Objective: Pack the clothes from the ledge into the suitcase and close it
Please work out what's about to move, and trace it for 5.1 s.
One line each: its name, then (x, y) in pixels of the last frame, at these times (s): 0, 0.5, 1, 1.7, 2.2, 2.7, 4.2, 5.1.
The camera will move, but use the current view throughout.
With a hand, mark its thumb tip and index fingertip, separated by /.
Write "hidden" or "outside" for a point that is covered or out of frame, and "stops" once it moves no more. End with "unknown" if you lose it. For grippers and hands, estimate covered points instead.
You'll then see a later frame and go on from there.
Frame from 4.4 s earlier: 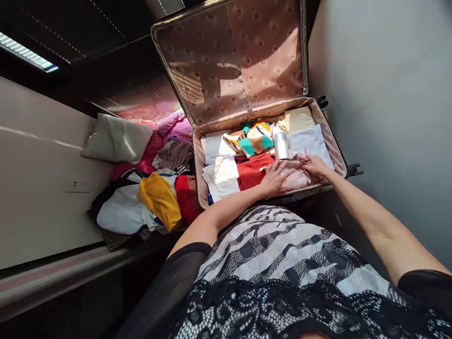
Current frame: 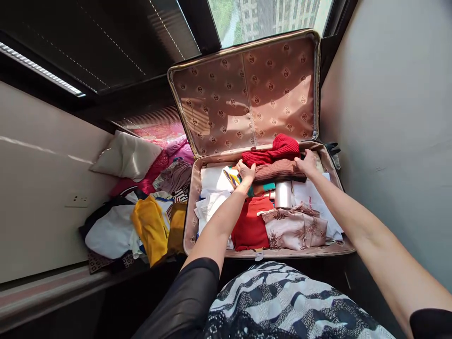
red and brown ribbed sweater: (275, 160) (282, 167) (277, 168) (283, 163) (276, 165) stops
mustard knit top: (177, 226) (177, 226) (177, 226) (177, 226) (172, 226) (177, 231) (221, 182) (225, 175)
left hand: (255, 163)/(245, 156) (253, 166)/(252, 162) (255, 154)/(249, 151) (275, 181)/(279, 166) (174, 219)/(175, 212) (162, 250)/(154, 247) (198, 174)/(196, 163) (215, 195)/(212, 187)

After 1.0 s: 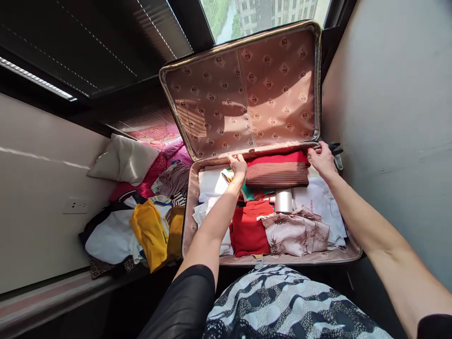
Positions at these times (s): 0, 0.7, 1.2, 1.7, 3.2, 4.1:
mustard knit top: (175, 231) (175, 231) (170, 232) (176, 235) (219, 186) (224, 178)
left hand: (253, 155)/(248, 152) (275, 182)/(279, 167) (172, 225)/(173, 217) (161, 255)/(153, 252) (194, 178)/(192, 166) (213, 199)/(210, 190)
right hand: (306, 151)/(311, 143) (291, 174)/(290, 165) (288, 185)/(286, 164) (188, 229)/(185, 218) (226, 174)/(229, 165) (233, 191)/(239, 183)

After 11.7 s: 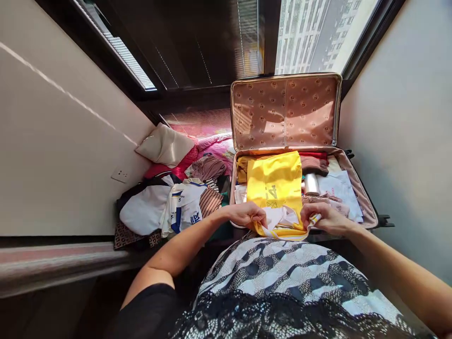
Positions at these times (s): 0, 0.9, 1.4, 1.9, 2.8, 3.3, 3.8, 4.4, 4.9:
yellow basketball jersey: (275, 191) (316, 107) (320, 133) (301, 142) (305, 128) (310, 126) (302, 111) (270, 195) (267, 189)
left hand: (253, 225)/(250, 218) (197, 19)/(193, 44) (186, 16)/(193, 20) outside/(179, 13) (238, 44)/(256, 22) outside (261, 65)/(253, 36) (248, 211)/(242, 202) unknown

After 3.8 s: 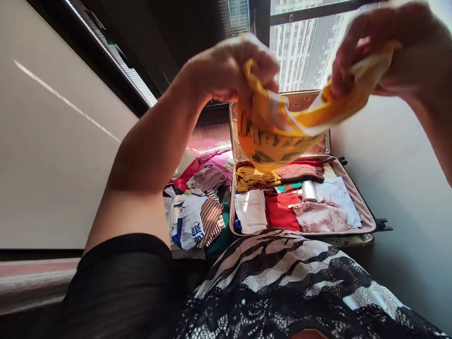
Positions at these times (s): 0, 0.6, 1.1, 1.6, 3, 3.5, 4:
yellow basketball jersey: (282, 127) (268, 202) (266, 197) (267, 199) (269, 211) (262, 201) (252, 209)
left hand: (251, 94)/(242, 78) (248, 218)/(242, 209) unknown
right hand: (340, 71)/(341, 77) (297, 205)/(293, 201) (281, 190)/(288, 190) (273, 192)/(277, 187) (283, 211)/(287, 212) (276, 193)/(276, 188) (252, 188)/(249, 186)

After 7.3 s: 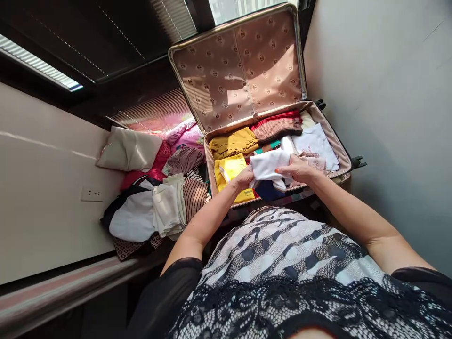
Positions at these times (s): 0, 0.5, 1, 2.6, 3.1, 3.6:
white shirt with blue trim and lettering: (270, 172) (312, 146) (307, 123) hidden hidden (248, 146)
plain white garment: (168, 206) (168, 206) (168, 206) (168, 203) (157, 215) (185, 193)
right hand: (274, 171)/(272, 163) (317, 153)/(311, 147) (306, 139)/(306, 124) unknown

